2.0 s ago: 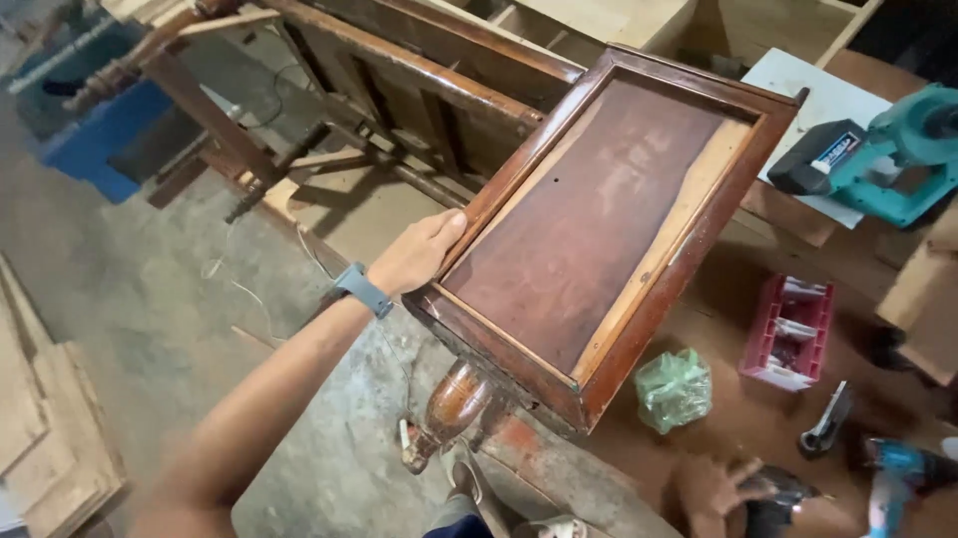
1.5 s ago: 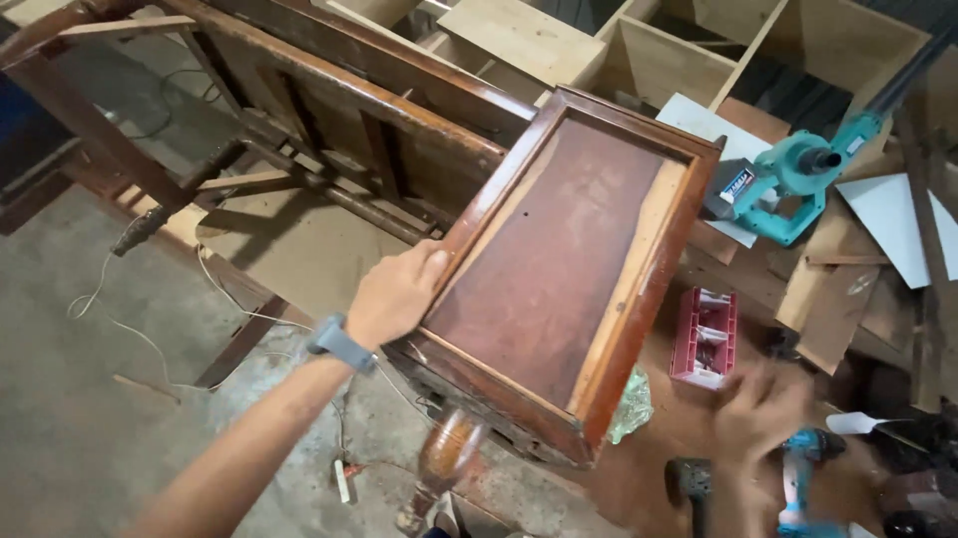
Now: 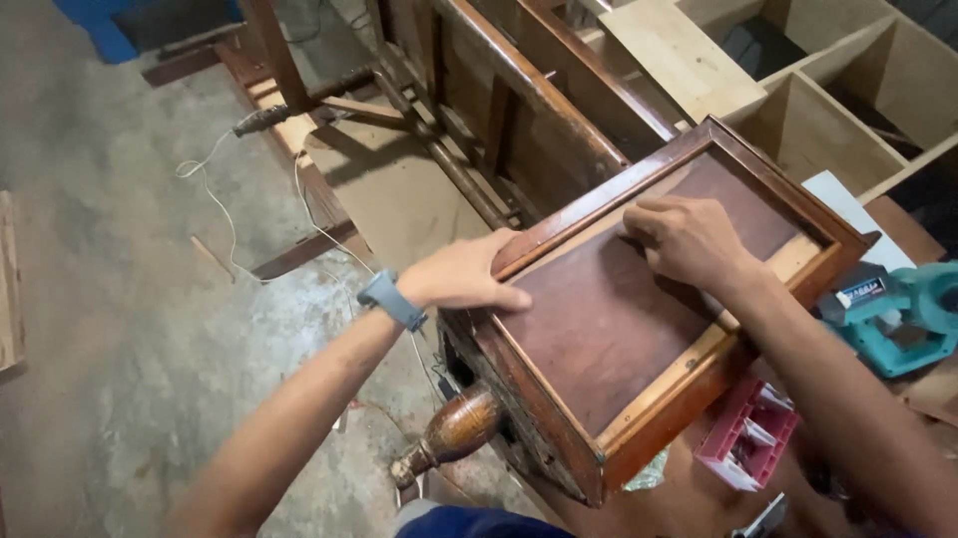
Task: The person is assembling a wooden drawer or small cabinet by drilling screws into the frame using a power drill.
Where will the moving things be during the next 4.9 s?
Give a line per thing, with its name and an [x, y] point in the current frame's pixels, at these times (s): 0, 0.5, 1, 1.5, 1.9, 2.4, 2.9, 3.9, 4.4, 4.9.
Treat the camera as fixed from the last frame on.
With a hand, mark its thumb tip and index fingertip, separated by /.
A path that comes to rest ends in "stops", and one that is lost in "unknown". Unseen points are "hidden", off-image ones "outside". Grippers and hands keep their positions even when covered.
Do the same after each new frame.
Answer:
reddish wooden cabinet door panel: [651, 299] [646, 301] [656, 295] [630, 293] [634, 295] [641, 294] [640, 296] [641, 304] [636, 285] [636, 285]
left hand: [532, 296]/[529, 243] [525, 247]/[532, 230] [534, 262]/[563, 234] [587, 216]/[607, 206] [570, 257]/[596, 222] [547, 246]/[575, 215] [532, 277]/[548, 211] [502, 313]/[525, 301] [491, 302]/[497, 315] [487, 299]/[496, 310]
right hand: [643, 232]/[635, 230] [627, 232]/[641, 237] [624, 224]/[642, 234] [668, 206]/[659, 220] [650, 217]/[649, 246] [632, 221]/[636, 239] [622, 230]/[626, 242] [620, 215]/[634, 237] [666, 215]/[673, 235] [713, 513]/[710, 515]

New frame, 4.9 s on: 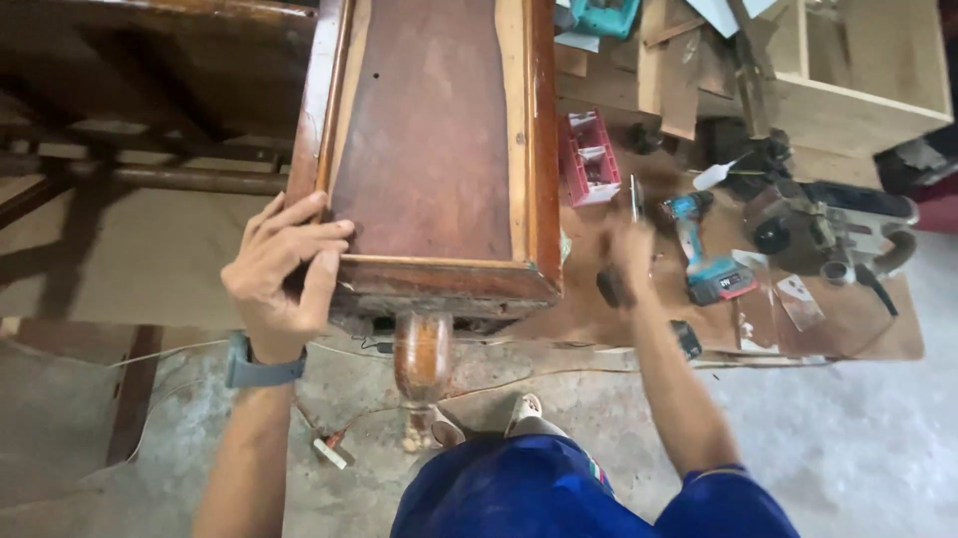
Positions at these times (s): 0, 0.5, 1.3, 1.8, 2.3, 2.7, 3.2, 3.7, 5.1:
black impact driver: [617, 290] [617, 290] [675, 437] outside outside outside outside outside outside
left hand: [331, 244]/[348, 246] [301, 237]/[311, 229] [340, 235]/[345, 246] stops
right hand: [614, 228]/[613, 231] [573, 302]/[578, 294] [618, 390]/[613, 388] [457, 446]/[538, 398] [449, 413]/[494, 384] [444, 406]/[469, 384] [446, 398]/[467, 379] [444, 397]/[537, 382] [433, 401]/[449, 382]

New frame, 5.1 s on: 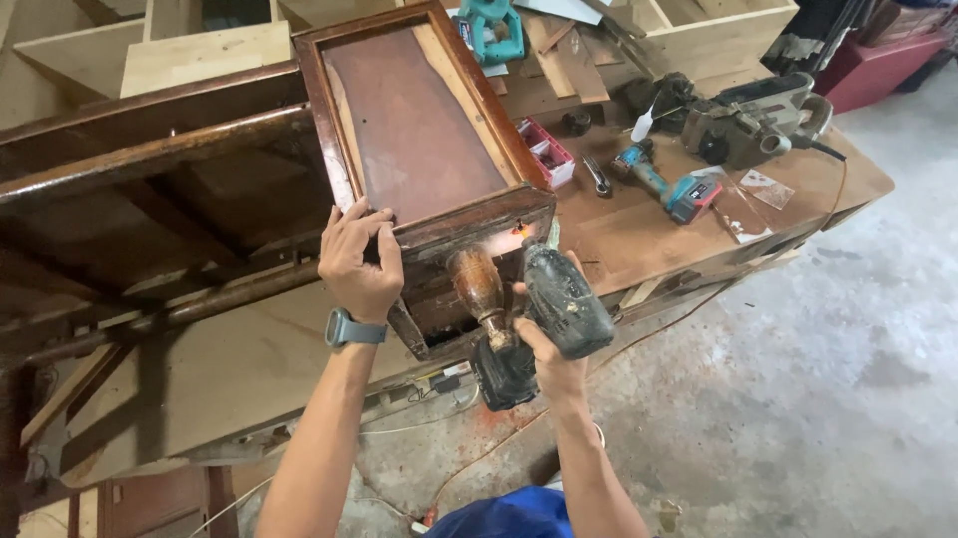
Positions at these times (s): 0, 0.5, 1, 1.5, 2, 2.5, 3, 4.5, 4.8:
black impact driver: [558, 314] [555, 314] [554, 314] [554, 318] [561, 328] [578, 338] [593, 344] [630, 231] [640, 232]
left hand: [387, 225]/[393, 229] [387, 225]/[393, 229] [387, 225]/[393, 228] [387, 224]/[394, 227] [389, 222]/[395, 224] [524, 249]/[532, 244] [513, 249]/[523, 241] [569, 206]/[563, 213] [557, 178]/[548, 183]
right hand: [507, 311]/[513, 285] [514, 318]/[554, 260] [508, 310]/[512, 281] [508, 314]/[510, 294] [519, 313]/[522, 294] [515, 333]/[552, 286] [539, 345]/[591, 281] [624, 246]/[606, 210] [631, 181]/[652, 154]

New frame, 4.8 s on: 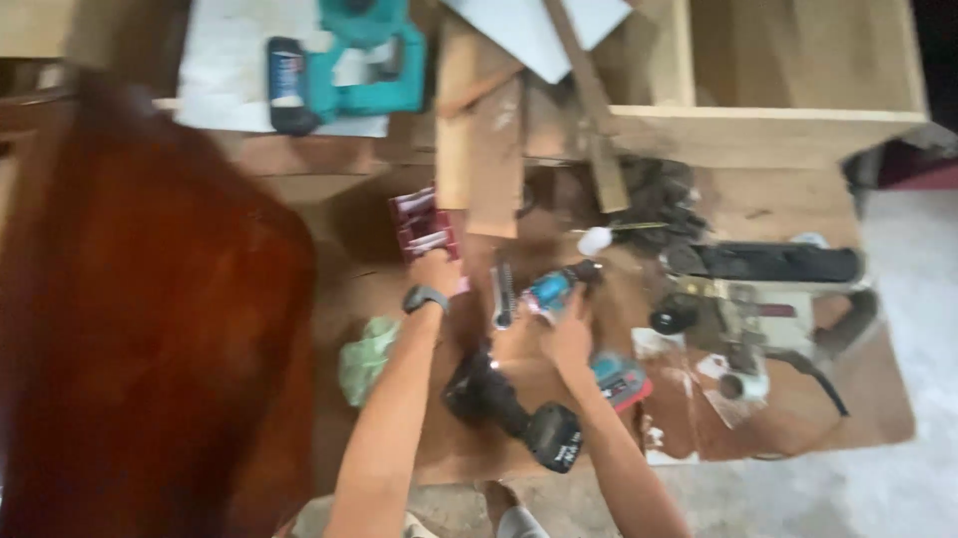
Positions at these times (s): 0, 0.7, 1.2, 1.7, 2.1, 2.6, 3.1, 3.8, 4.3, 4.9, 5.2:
teal cordless drill: [587, 336] [610, 472] outside outside outside outside outside outside outside outside outside
blue-tipped drill bit: hidden [426, 327] outside outside outside outside outside outside outside outside outside
left hand: [462, 262]/[454, 261] [437, 334]/[437, 338] outside outside outside outside outside outside outside outside outside
right hand: [538, 319]/[585, 286] [570, 498]/[606, 454] outside outside outside outside outside outside outside outside outside

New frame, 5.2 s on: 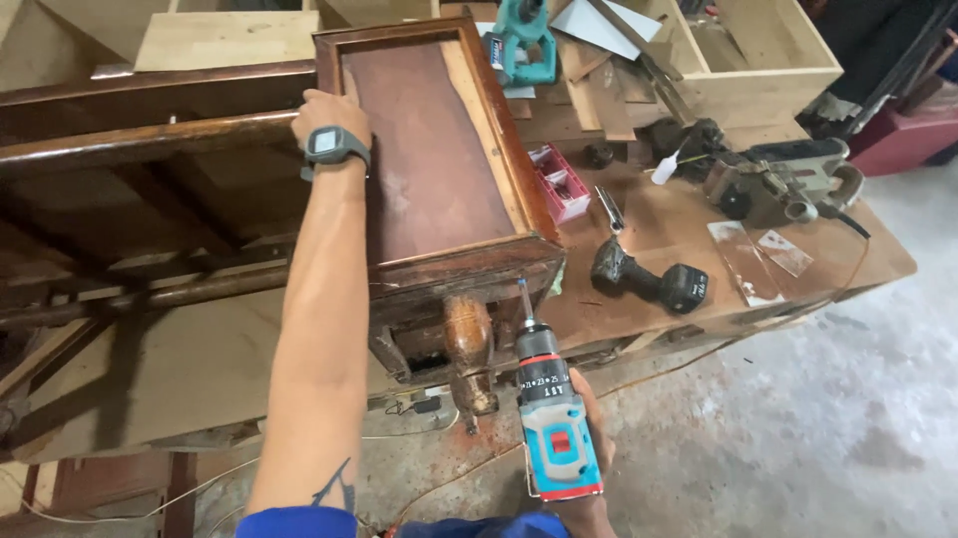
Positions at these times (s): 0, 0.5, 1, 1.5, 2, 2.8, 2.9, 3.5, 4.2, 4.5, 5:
teal cordless drill: [554, 427] [564, 429] [543, 431] [563, 423] [551, 428] [566, 426] [567, 425] [563, 427] [558, 425] [565, 425] [641, 519]
blue-tipped drill bit: [525, 297] [526, 297] [526, 296] [529, 295] [525, 298] [527, 301] [526, 299] [523, 300] [524, 297] [525, 300] [591, 364]
left hand: [351, 89]/[332, 92] [344, 115]/[347, 68] [353, 77]/[327, 111] [352, 75]/[325, 107] [347, 88]/[330, 98] [343, 114]/[347, 69] [343, 115]/[348, 70] [345, 111]/[338, 74] [344, 109]/[343, 68] [347, 121]/[345, 72] [361, 91]/[319, 80]
right hand: [546, 427]/[577, 385] [603, 429]/[580, 380] [596, 433]/[575, 382] [544, 432]/[584, 375] [540, 432]/[575, 377] [543, 434]/[585, 374] [540, 434]/[584, 374] [537, 438]/[583, 377] [538, 434]/[584, 377] [557, 434]/[586, 376] [676, 507]/[658, 451]

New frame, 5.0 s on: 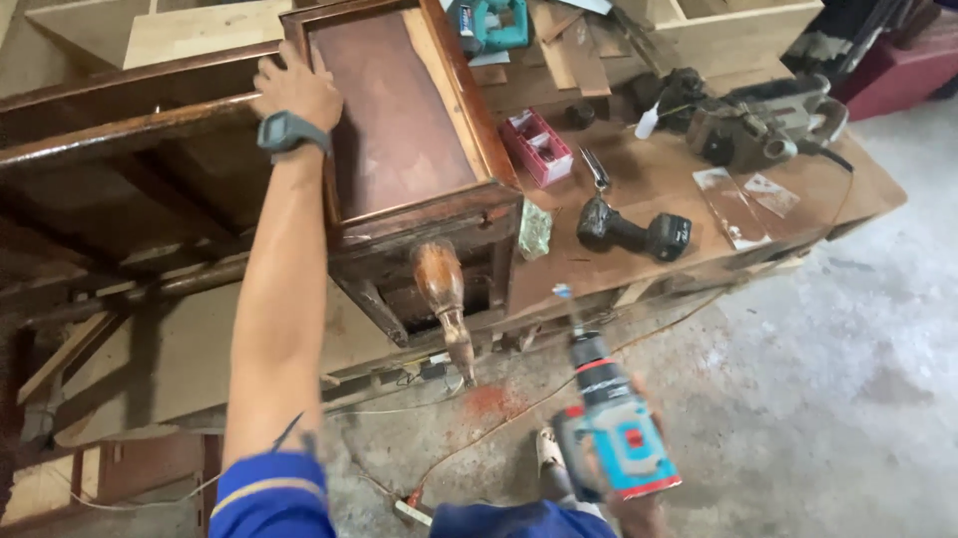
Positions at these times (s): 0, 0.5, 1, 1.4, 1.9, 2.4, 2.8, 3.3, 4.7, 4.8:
black impact driver: [632, 233] [632, 233] [632, 233] [632, 233] [627, 230] [670, 271] [659, 391] [620, 469] [532, 307] [531, 307]
teal cordless drill: [617, 433] [714, 323] [712, 210] [686, 186] stops
blue-tipped drill bit: [567, 302] [687, 245] [669, 167] [645, 147] [646, 148] [646, 148] hidden hidden hidden hidden
long metal screw: [575, 260] [575, 260] [575, 260] hidden hidden hidden [568, 289] [538, 331] [491, 218] [493, 215]
left hand: [326, 60]/[286, 53] [463, 235]/[455, 183] [592, 290]/[589, 273] [575, 270]/[576, 264] [566, 294]/[568, 292] [550, 256]/[556, 257] [573, 287]/[577, 300] [558, 334]/[554, 351] [504, 222]/[524, 230] [494, 224]/[515, 222]
right hand: [645, 416]/[630, 372] [689, 342]/[732, 286] [689, 222]/[677, 170] [659, 199]/[640, 159] [611, 247]/[604, 200] [647, 283]/[651, 234] [628, 407]/[649, 330] [580, 471]/[630, 397] [500, 314]/[540, 248] [500, 312]/[540, 248]

